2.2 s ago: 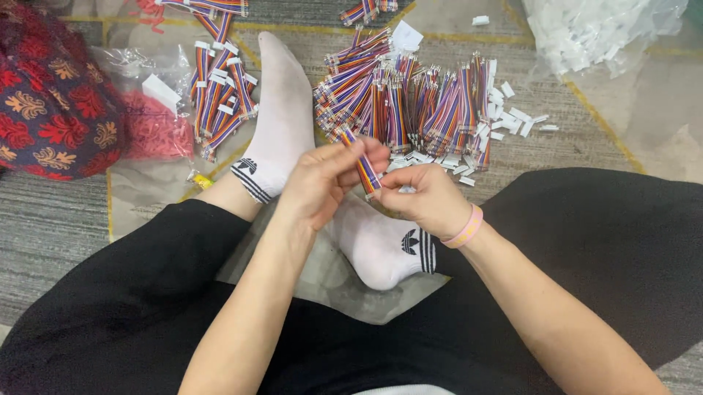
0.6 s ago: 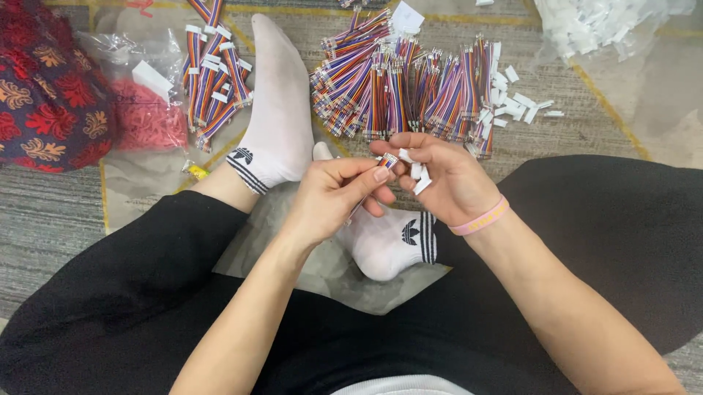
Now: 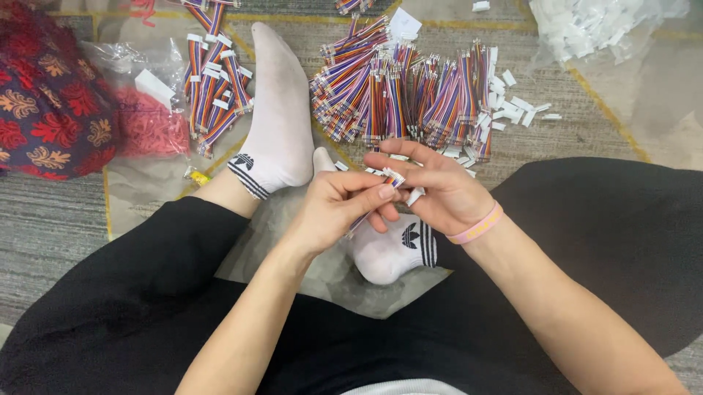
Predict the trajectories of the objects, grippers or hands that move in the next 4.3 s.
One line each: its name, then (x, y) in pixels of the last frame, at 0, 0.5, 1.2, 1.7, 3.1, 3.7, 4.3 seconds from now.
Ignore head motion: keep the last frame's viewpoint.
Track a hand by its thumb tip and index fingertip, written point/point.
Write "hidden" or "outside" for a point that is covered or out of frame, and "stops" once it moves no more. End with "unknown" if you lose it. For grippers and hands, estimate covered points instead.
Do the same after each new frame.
multicolored ribbon cable: (373, 201) (384, 192) (359, 200) (378, 189) (381, 178) (381, 183) (372, 180)
small white connector housing: (395, 171) (388, 179) (396, 182) (391, 185) (391, 175) (389, 180) (386, 177)
handful of white connector housings: (415, 195) hidden hidden hidden (423, 175) (419, 181) (415, 176)
left hand: (391, 189)/(398, 190) (382, 200)/(391, 203) (377, 199)/(377, 205) (375, 199)/(375, 204) (372, 186)/(377, 196) (369, 190)/(373, 205) (363, 188)/(364, 190)
right hand: (398, 176)/(383, 143) (399, 191)/(389, 180) (403, 186)/(392, 175) (400, 188)/(392, 178) (391, 180)/(390, 172) (387, 181)/(386, 174) (385, 182)/(385, 171)

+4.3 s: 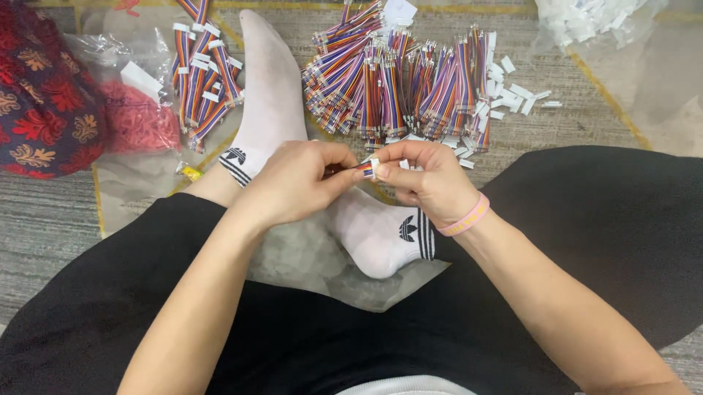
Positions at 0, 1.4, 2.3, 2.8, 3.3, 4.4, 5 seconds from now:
multicolored ribbon cable: (360, 170) (356, 171) (210, 70) stops
multicolored ribbon cable: hidden hidden hidden (368, 111) (362, 128) (364, 184) (353, 190)
small white connector housing: (375, 167) (373, 166) (205, 38) stops
handful of white connector housings: (405, 165) (401, 167) (418, 158) (402, 166) hidden hidden hidden
left hand: (352, 179)/(354, 181) (355, 176)/(349, 186) (364, 127)/(345, 122) (356, 123)/(368, 120) (374, 156)/(386, 142) (374, 159)/(383, 156) (377, 158)/(380, 164)
right hand: (375, 172)/(375, 161) (371, 170)/(371, 159) (406, 122)/(399, 122) (379, 134)/(374, 141) (369, 160)/(358, 168) (373, 141)/(364, 132) (379, 140)/(366, 137)

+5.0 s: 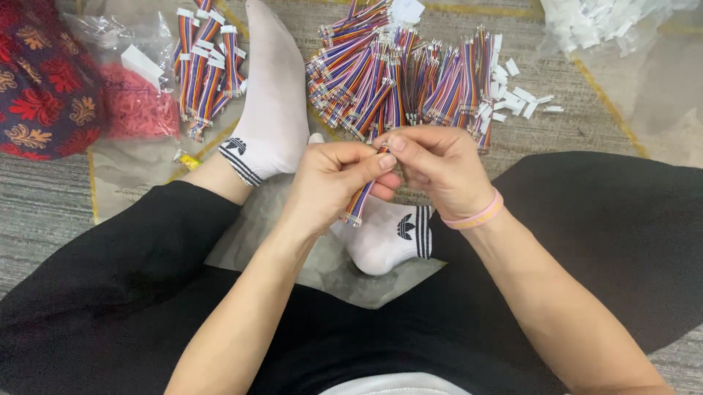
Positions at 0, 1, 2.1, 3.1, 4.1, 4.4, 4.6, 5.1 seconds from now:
multicolored ribbon cable: (364, 190) (367, 190) (348, 187) (371, 176) (369, 171) (370, 173) (371, 170) hidden
left hand: (389, 159)/(392, 166) (374, 190)/(377, 192) (367, 182)/(368, 186) (369, 184)/(370, 193) (368, 181)/(370, 204) (364, 177)/(365, 195) (368, 176)/(369, 191) (197, 86)/(196, 70)
right hand: (393, 141)/(380, 138) (398, 174)/(383, 152) (396, 176)/(384, 159) (386, 178)/(386, 164) (378, 176)/(379, 162) (377, 174)/(378, 163) (377, 173)/(379, 162) (433, 125)/(422, 118)

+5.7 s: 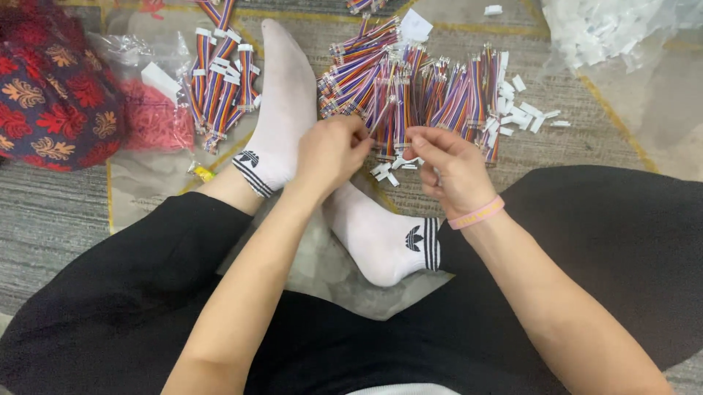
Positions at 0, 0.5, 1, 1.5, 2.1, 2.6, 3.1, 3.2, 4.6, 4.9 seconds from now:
multicolored ribbon cable: hidden (387, 125) (374, 136) (369, 143) (378, 185) (383, 199) (380, 191) (380, 188) (378, 197) (379, 195)
handful of white connector housings: (434, 180) (416, 188) hidden hidden hidden hidden hidden hidden hidden hidden
left hand: (369, 145)/(361, 144) (382, 141)/(386, 135) (390, 158)/(396, 154) (386, 150)/(390, 155) (394, 163)/(396, 180) (396, 173)/(403, 180) (401, 165)/(406, 172) (399, 163)/(406, 171) (381, 199)/(389, 197) (382, 199)/(390, 202)
right hand: (416, 136)/(410, 130) (400, 158)/(388, 168) (395, 175)/(387, 170) (391, 178)/(388, 176) (389, 152)/(388, 143) (392, 154)/(383, 153) (406, 137)/(397, 143) (404, 138)/(396, 144) (393, 184)/(380, 155) (393, 184)/(385, 168)

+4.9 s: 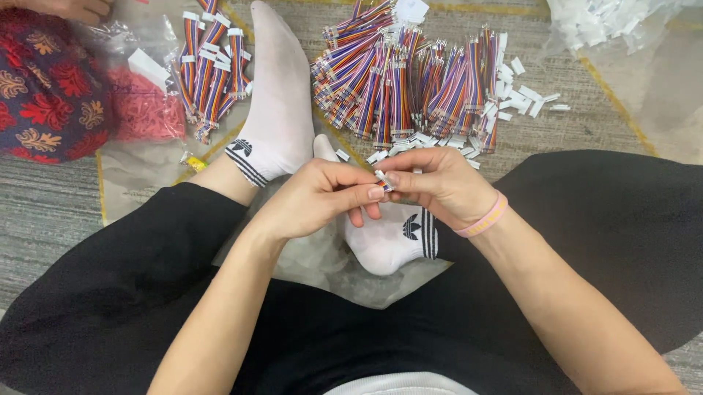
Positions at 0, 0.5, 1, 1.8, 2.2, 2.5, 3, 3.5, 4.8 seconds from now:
multicolored ribbon cable: (373, 191) (369, 194) (351, 197) (369, 185) (372, 181) (374, 177) (372, 181) (370, 174) hidden
left hand: (377, 195)/(385, 198) (373, 199)/(376, 205) (373, 194)/(375, 200) (366, 193)/(366, 198) (371, 190)/(372, 195) (379, 190)/(382, 198) (367, 190)/(370, 208) (365, 180)/(364, 200) (379, 130)/(369, 132)
right hand: (389, 179)/(380, 163) (399, 180)/(385, 172) (400, 181)/(386, 171) (391, 186)/(383, 171) (385, 183)/(383, 171) (386, 179)/(384, 167) (385, 182)/(383, 170) (381, 177)/(379, 168) (389, 141)/(384, 140)

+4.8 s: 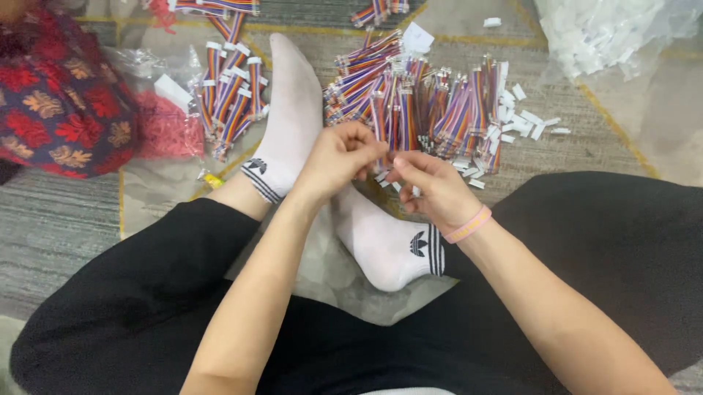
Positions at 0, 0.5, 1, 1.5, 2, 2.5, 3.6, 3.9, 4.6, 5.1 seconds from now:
multicolored ribbon cable: (380, 129) (373, 143) (360, 164) (358, 181) (370, 211) (374, 170) (374, 185) (372, 193) (354, 201) (370, 191)
handful of white connector housings: hidden (397, 198) hidden hidden hidden (408, 173) hidden hidden hidden hidden
left hand: (386, 148)/(376, 150) (371, 164)/(370, 159) (371, 166)/(377, 169) (351, 153)/(365, 148) (384, 186)/(393, 185) (382, 165)/(389, 166) (378, 184)/(387, 179) (376, 199)/(384, 196) (371, 200)/(374, 203) (370, 198)/(371, 201)
right hand: (395, 159)/(391, 157) (393, 163)/(378, 177) (373, 197)/(373, 200) (377, 213)/(373, 215) (370, 178)/(371, 169) (415, 158)/(390, 133) (398, 179)/(390, 167) (399, 191)/(386, 177) stops

